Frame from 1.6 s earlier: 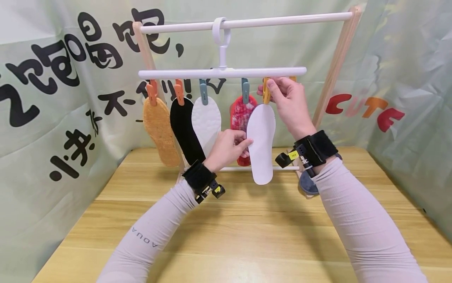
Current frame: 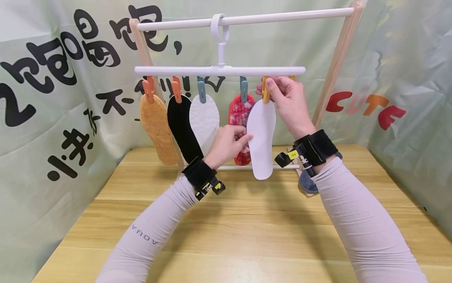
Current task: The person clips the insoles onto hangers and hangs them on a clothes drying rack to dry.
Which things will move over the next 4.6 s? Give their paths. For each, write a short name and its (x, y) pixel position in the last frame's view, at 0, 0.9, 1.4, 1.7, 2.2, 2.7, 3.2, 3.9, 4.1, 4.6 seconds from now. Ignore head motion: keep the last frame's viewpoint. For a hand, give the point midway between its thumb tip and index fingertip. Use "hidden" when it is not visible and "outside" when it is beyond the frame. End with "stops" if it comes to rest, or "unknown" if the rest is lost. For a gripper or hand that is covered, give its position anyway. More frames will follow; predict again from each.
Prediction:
pale lavender-white insole: (261, 138) (261, 134) (262, 127) (265, 125) (265, 116) stops
left hand: (256, 140) (256, 136) (256, 137) (257, 139) (257, 143) (258, 148) (261, 155) (266, 165) (267, 167) (271, 173)
right hand: (267, 78) (266, 80) (271, 85) (273, 88) (279, 96) (284, 107) (287, 123) (294, 145) (297, 150) (309, 161)

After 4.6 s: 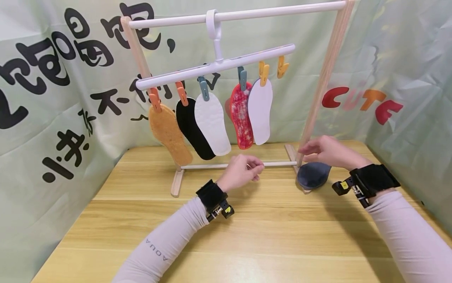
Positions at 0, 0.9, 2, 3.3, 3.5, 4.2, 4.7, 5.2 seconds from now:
dark blue-gray insole: (316, 171) (316, 171) (316, 171) (316, 180) (313, 182) (294, 178) (288, 177) (282, 180)
left hand: (268, 170) (277, 178) (285, 188) (279, 192) (278, 194) (273, 189) (268, 182) (263, 174)
right hand: (306, 157) (321, 167) (316, 169) (317, 178) (313, 178) (291, 171) (286, 168) (284, 169)

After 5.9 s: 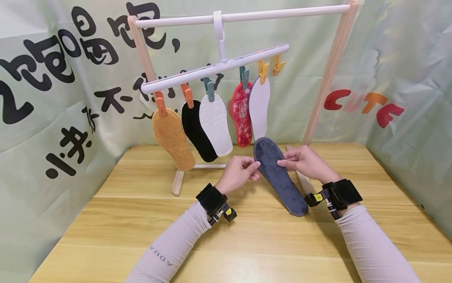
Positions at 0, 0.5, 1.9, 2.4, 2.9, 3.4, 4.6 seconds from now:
dark blue-gray insole: (280, 176) (277, 173) (269, 159) (267, 154) (267, 149) (268, 146) (270, 140)
left hand: (265, 168) (265, 170) (261, 154) (260, 150) (261, 145) (262, 142) (264, 137)
right hand: (283, 165) (282, 163) (280, 154) (280, 138) (283, 103) (286, 74) (283, 60)

